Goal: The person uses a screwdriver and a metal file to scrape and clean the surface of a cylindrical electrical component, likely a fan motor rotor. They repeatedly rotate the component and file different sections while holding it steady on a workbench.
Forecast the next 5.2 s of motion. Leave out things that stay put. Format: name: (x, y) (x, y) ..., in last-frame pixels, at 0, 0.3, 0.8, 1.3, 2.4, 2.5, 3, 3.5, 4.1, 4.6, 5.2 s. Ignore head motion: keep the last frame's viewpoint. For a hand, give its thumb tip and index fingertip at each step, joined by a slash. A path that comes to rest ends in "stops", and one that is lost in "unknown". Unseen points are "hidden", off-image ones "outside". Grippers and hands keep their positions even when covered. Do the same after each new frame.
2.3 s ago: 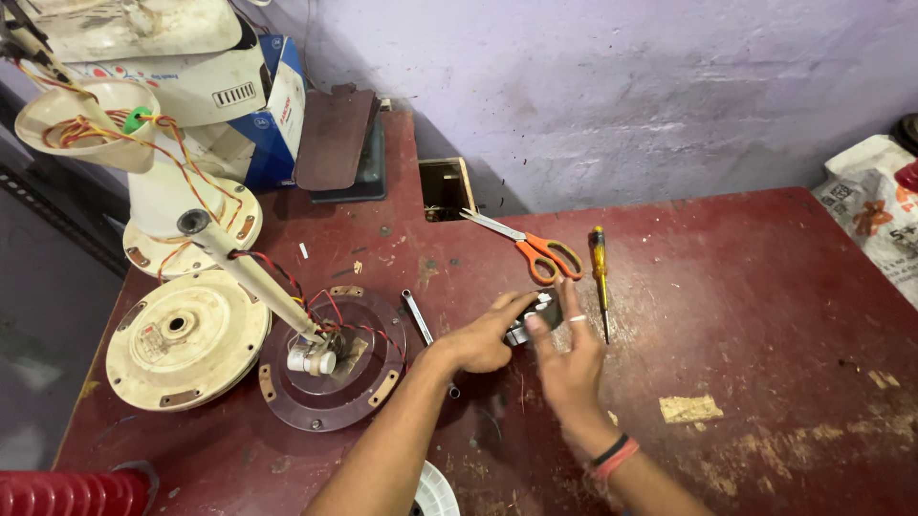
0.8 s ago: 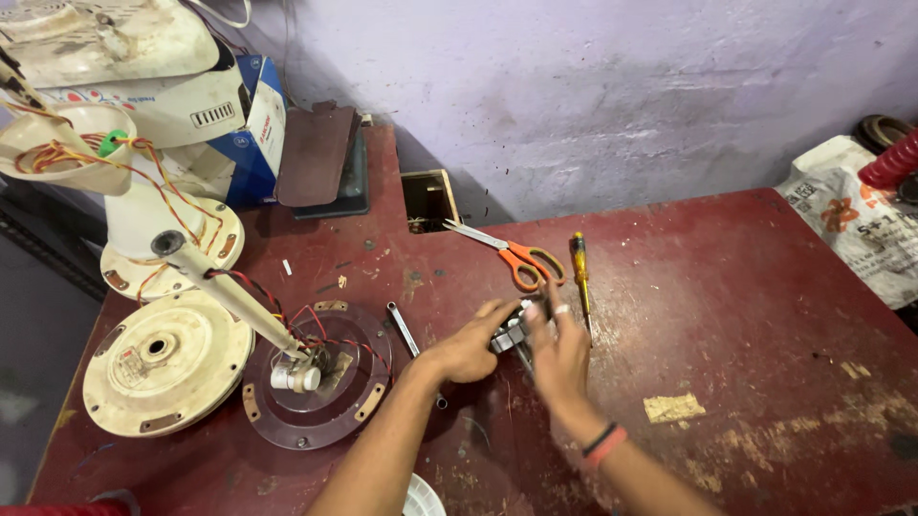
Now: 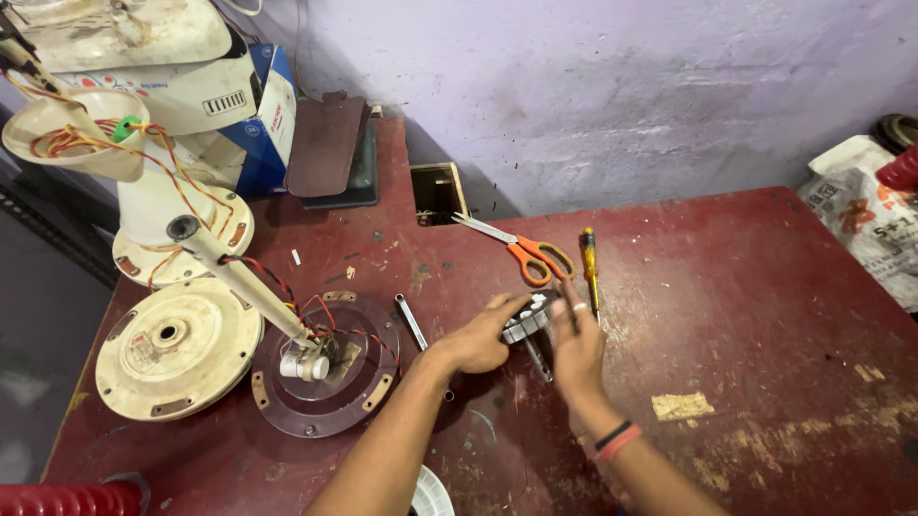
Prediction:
dark sandpaper piece: (552, 305) (546, 309) (539, 323) (552, 302) (558, 299) (554, 303) (549, 311) (550, 310) (560, 298) (532, 324) (528, 333)
right hand: (553, 304)/(556, 281) (545, 303)/(563, 273) (536, 309)/(565, 273) (553, 312)/(568, 289) (547, 306)/(552, 300) (542, 308)/(556, 299) (541, 311)/(556, 298) (537, 310)/(551, 299) (543, 310)/(556, 301) (539, 320)/(558, 295) (531, 316)/(547, 308)

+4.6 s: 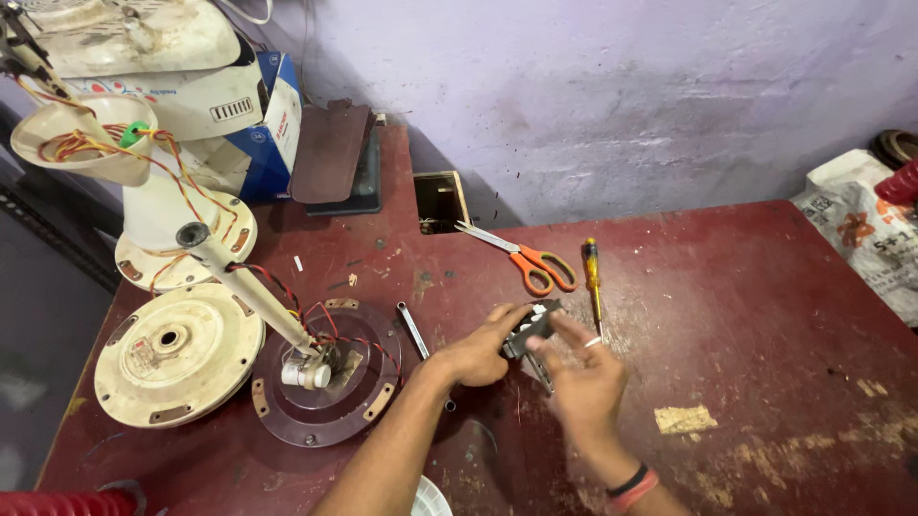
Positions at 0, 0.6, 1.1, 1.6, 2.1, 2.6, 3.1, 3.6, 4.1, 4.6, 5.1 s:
fan motor stator with shaft: (525, 328) (527, 330) (509, 303) (498, 330) (511, 330) (524, 349) (536, 354) (554, 347) (546, 344) stops
dark sandpaper piece: (535, 334) (532, 343) (543, 291) (563, 345) (577, 357) (587, 347) (575, 350) (575, 337) (575, 336) (563, 344) (570, 336)
left hand: (495, 363)/(529, 306) (498, 357)/(534, 307) (495, 328)/(513, 297) (480, 334)/(487, 319) (481, 345)/(503, 312) (491, 340)/(512, 334) (513, 357)/(537, 333) (558, 361)/(574, 320) (555, 363)/(570, 331) (545, 360)/(565, 327) (551, 361)/(570, 311)
right hand: (542, 330)/(561, 305) (534, 326)/(551, 318) (542, 300)/(544, 289) (545, 346)/(541, 319) (570, 364)/(584, 343) (606, 356)/(607, 329) (568, 357)/(577, 340) (579, 345)/(583, 321) (569, 334)/(581, 318) (555, 336)/(572, 323) (562, 328)/(570, 322)

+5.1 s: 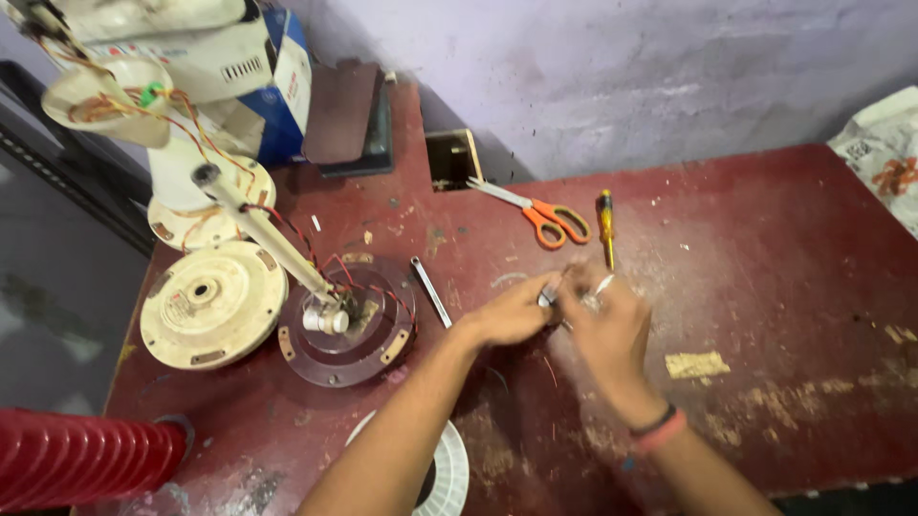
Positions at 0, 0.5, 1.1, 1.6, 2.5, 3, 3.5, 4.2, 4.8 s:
left hand: (558, 309)/(579, 261) (564, 312)/(582, 271) (560, 312)/(581, 273) (558, 317)/(573, 280) (562, 311)/(582, 278) (557, 314)/(572, 280) (558, 312)/(576, 289) (554, 314)/(574, 295) (553, 312)/(570, 288)

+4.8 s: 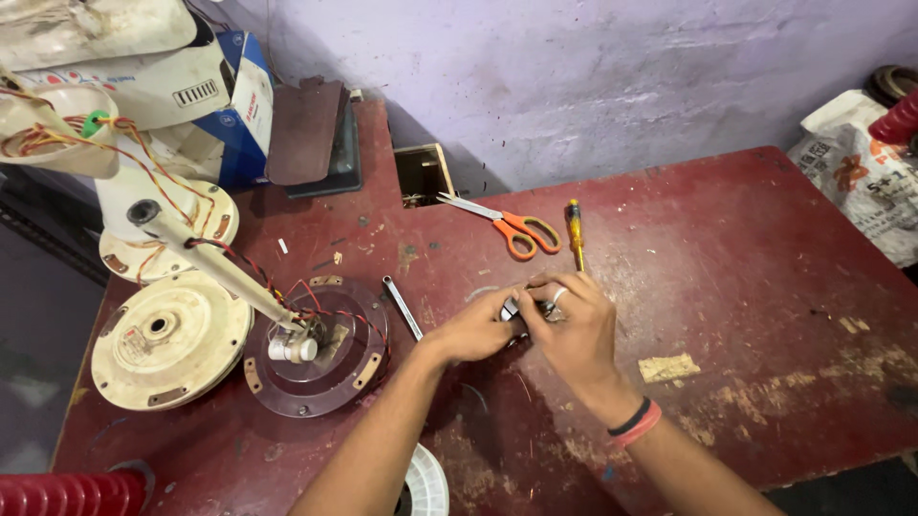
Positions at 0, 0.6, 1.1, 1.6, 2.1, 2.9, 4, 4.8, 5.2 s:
fan motor stator with shaft: (514, 312) (525, 306) (514, 319) (499, 330) (498, 326) stops
dark sandpaper piece: (541, 307) (579, 286) (572, 300) (552, 363) (585, 345) (568, 332) (553, 334) (551, 323) (548, 320)
left hand: (526, 325)/(542, 299) (518, 320)/(524, 282) (505, 303)/(495, 275) (493, 314)/(478, 286) (483, 314)/(473, 270) (511, 366)/(494, 271) (509, 365)/(510, 280) (505, 363)/(514, 282) (504, 362)/(520, 280)
right hand: (531, 277)/(541, 282) (557, 273)/(557, 297) (555, 289)/(542, 305) (553, 363)/(555, 332) (580, 352)/(583, 335) (565, 334)/(569, 316) (537, 327)/(541, 319) (537, 320)/(539, 313) (538, 311)/(536, 303)

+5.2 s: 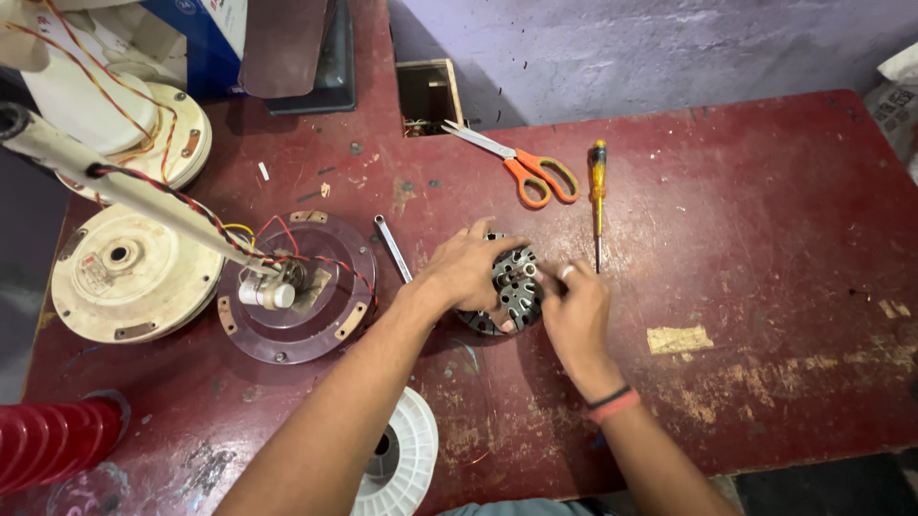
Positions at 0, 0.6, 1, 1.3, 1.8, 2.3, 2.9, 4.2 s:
dark sandpaper piece: (554, 285) (558, 302) (556, 305) (555, 318) (564, 323) (548, 345) (554, 315) (547, 338)
left hand: (499, 328)/(528, 237) (500, 328)/(528, 237) (504, 329)/(526, 237) (501, 326)/(526, 236) (501, 334)/(526, 239) (491, 353)/(520, 233) (496, 348)/(503, 226) (501, 347)/(500, 223)
right hand: (543, 275)/(543, 265) (545, 289)/(544, 277) (546, 291)/(541, 281) (545, 302)/(541, 287) (549, 314)/(548, 299) (528, 331)/(532, 318) (546, 333)/(535, 305) (523, 323)/(526, 317)

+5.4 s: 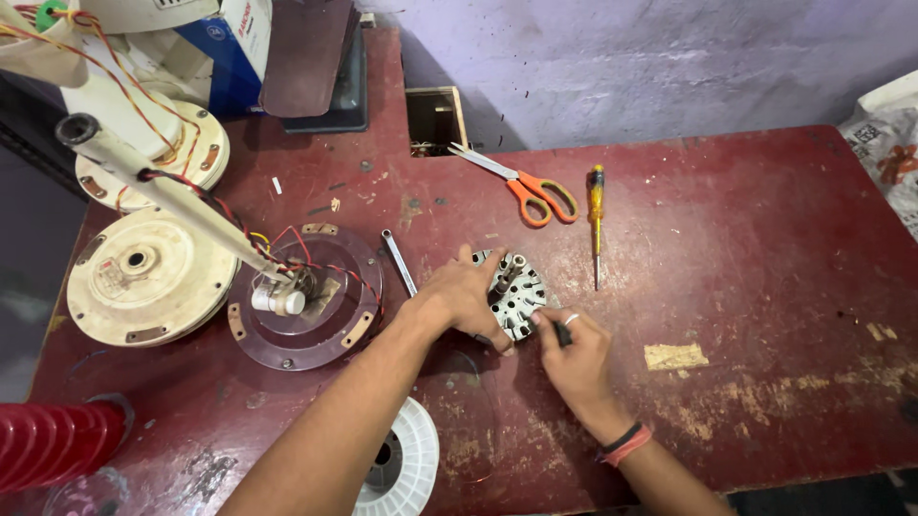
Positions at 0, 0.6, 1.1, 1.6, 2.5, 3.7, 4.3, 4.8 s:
dark sandpaper piece: (558, 331) (538, 358) (540, 357) (550, 346) (552, 339) (562, 326) (544, 351) (546, 348)

